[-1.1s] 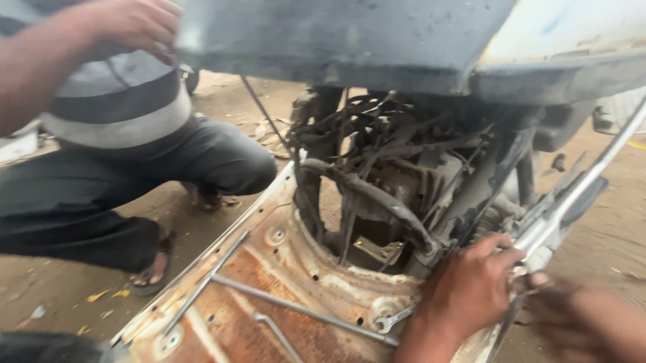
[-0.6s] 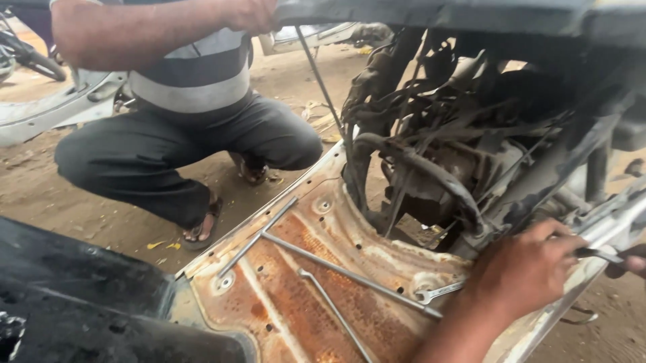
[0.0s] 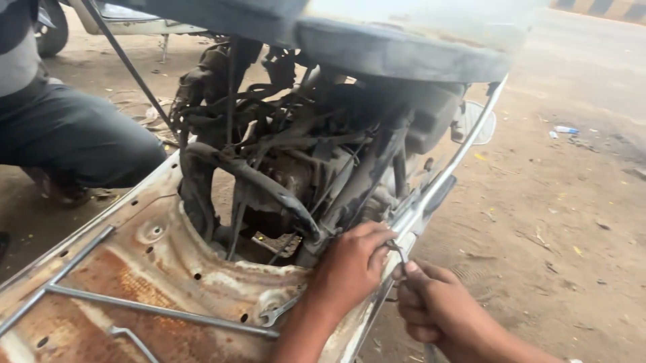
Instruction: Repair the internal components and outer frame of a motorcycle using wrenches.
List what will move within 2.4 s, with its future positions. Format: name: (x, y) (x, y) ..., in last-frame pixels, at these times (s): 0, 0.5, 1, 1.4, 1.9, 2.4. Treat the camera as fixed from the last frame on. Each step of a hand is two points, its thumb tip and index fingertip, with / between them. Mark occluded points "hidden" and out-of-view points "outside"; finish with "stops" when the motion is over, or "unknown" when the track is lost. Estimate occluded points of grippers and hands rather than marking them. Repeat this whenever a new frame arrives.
long steel ring spanner: (415, 294) (412, 302) (466, 220) (447, 267) (461, 264) (461, 309)
left hand: (383, 252)/(394, 233) (379, 252)/(390, 236) (395, 253)/(390, 233) (399, 302)/(388, 257) (397, 294)/(370, 247) (398, 293)/(390, 226)
right hand: (407, 263)/(397, 275) (401, 260)/(394, 275) (430, 228)/(426, 229) (415, 246)/(412, 254) (436, 251)/(426, 267) (418, 254)/(414, 261)

